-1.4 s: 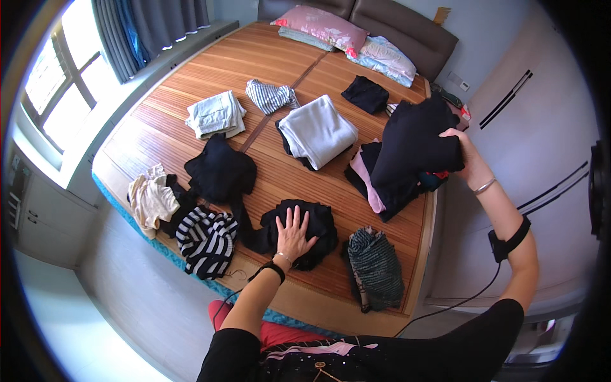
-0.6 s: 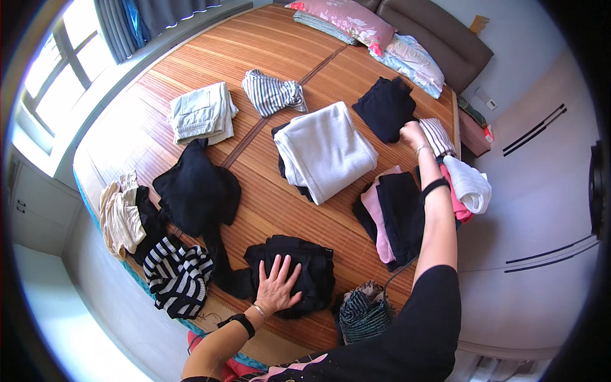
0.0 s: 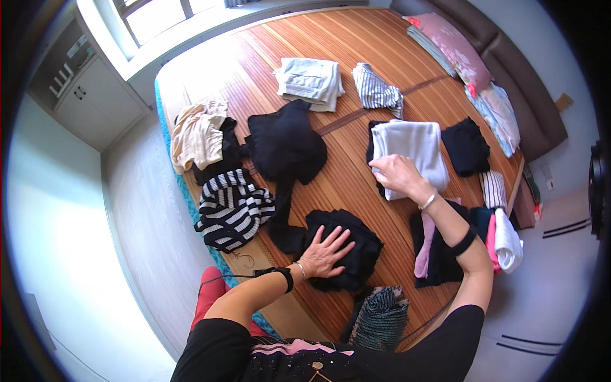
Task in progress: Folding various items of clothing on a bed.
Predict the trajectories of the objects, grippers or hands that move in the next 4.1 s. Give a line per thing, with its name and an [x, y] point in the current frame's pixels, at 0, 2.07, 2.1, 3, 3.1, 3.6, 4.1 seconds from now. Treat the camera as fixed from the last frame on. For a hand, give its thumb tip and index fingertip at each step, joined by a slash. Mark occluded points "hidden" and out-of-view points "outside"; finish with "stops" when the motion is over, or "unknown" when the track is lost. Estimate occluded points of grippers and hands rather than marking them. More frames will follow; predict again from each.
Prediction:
light beige trousers: [309, 83] [161, 155] [149, 158] [160, 227] [150, 227] [130, 213] [111, 231]
left hand: [342, 266]/[353, 241] [53, 288]/[33, 248] [50, 284]/[38, 249] [66, 304]/[75, 280] [56, 297]/[65, 276] unknown

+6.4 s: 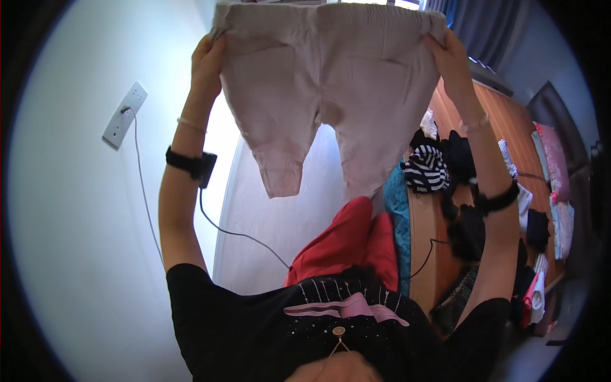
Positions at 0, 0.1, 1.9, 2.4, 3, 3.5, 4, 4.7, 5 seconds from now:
light beige trousers: [327, 91] [324, 90] hidden hidden [436, 124] [426, 117] [436, 125] [440, 110] [450, 123]
left hand: [221, 35]/[226, 32] [210, 42]/[217, 36] [216, 257]/[230, 262] [172, 304]/[177, 308] [280, 50]/[288, 29] [329, 126]/[347, 144] [367, 97]/[377, 101] [388, 69]/[389, 52] [380, 100]/[383, 87]
right hand: [425, 36]/[423, 24] [433, 48]/[428, 33] unknown

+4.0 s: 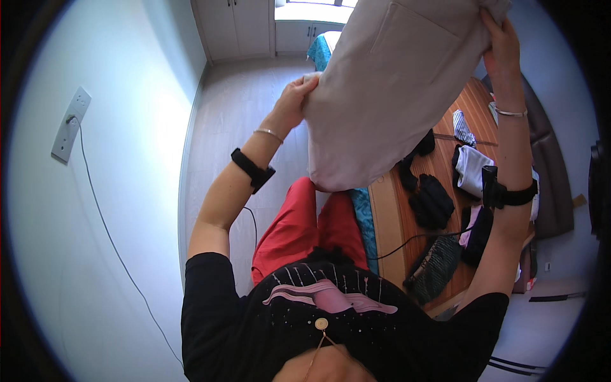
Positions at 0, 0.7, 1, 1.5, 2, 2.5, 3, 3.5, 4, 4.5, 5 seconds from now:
light beige trousers: [391, 95] [396, 80] [407, 93] [376, 289] [401, 283] [330, 246] [331, 237] [339, 234] [331, 249] [334, 245] [340, 225]
left hand: [315, 71]/[327, 75] [337, 41]/[339, 24] [329, 73]/[332, 61] [305, 274]/[312, 275] [360, 277]/[373, 282] [325, 251]/[344, 257] [315, 262]/[329, 266] [291, 270]/[307, 263] [268, 274]/[285, 276] [345, 243]/[352, 253] [303, 206]/[319, 212]
right hand: [484, 8]/outside [521, 28]/[520, 20] [522, 53]/[520, 44] [539, 347]/[545, 330] [516, 196]/[510, 198] [355, 227]/[350, 217] [352, 293]/[347, 266] [353, 280]/[346, 263] [356, 294]/[351, 287] [363, 285]/[357, 280] [357, 198]/[359, 188]

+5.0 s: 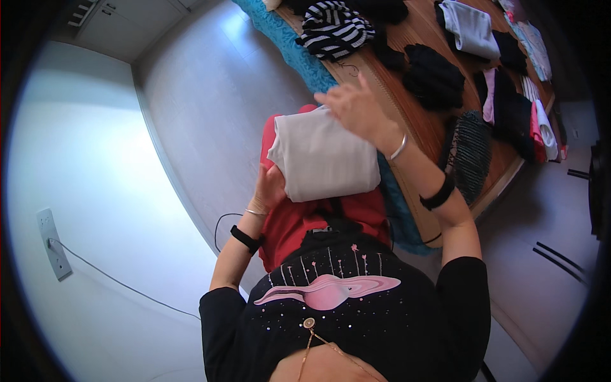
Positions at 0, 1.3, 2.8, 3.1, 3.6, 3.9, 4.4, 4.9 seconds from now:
light beige trousers: [325, 156] [321, 149] [325, 141] [381, 87] outside [495, 10] [469, 28] [475, 25]
left hand: [270, 156]/[295, 149] [298, 142]/[270, 125] [320, 117]/[306, 100] [318, 71]/[310, 66] [368, 75]/[359, 57] [363, 81]/[352, 61] stops
right hand: [330, 113]/[326, 100] [359, 112]/[362, 113] [344, 136]/[338, 132] [404, 95]/[395, 79] [539, 32]/[529, 24] [520, 34]/[514, 31] [490, 38]/[489, 33] [467, 20]/[468, 10]

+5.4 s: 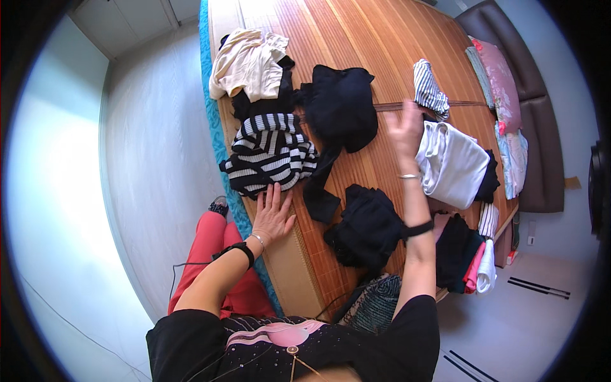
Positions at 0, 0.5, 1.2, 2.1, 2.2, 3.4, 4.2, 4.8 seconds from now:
black long-sleeved top: [340, 108] [394, 134] [305, 309] [208, 335] [208, 335] [191, 356] [114, 324] [106, 295]
left hand: [298, 214]/[295, 189] [302, 215]/[299, 190] [273, 300]/[285, 244] [196, 299]/[210, 284] [200, 299]/[213, 284] [201, 336]/[217, 301] unknown
right hand: [396, 117]/[414, 104] [410, 126]/[413, 114] [387, 302]/[386, 276] [192, 331]/[185, 318] [196, 330]/[190, 318] [224, 352]/[210, 361] unknown

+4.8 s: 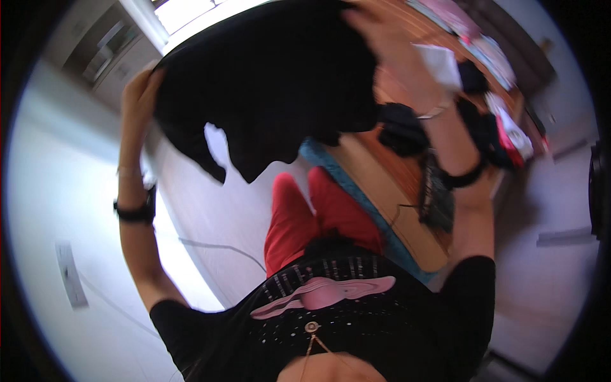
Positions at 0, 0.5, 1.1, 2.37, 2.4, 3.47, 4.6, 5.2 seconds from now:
black long-sleeved top: [267, 86] [229, 150] [230, 147] [174, 129] [174, 129] [185, 126] [307, 307] [302, 297]
left hand: [160, 68]/[163, 67] [186, 140]/[198, 119] [146, 127]/[173, 89] [80, 88]/[108, 62] [78, 88]/[107, 61] [69, 99]/[89, 74] [345, 278]/[347, 258] [318, 348]/[353, 305]
right hand: [345, 17]/[339, 13] [224, 217]/[213, 213] [190, 97]/[204, 77] [276, 216]/[271, 198] [278, 219]/[272, 201] [366, 121]/[363, 111] [470, 118]/[460, 109] [268, 198]/[262, 190]

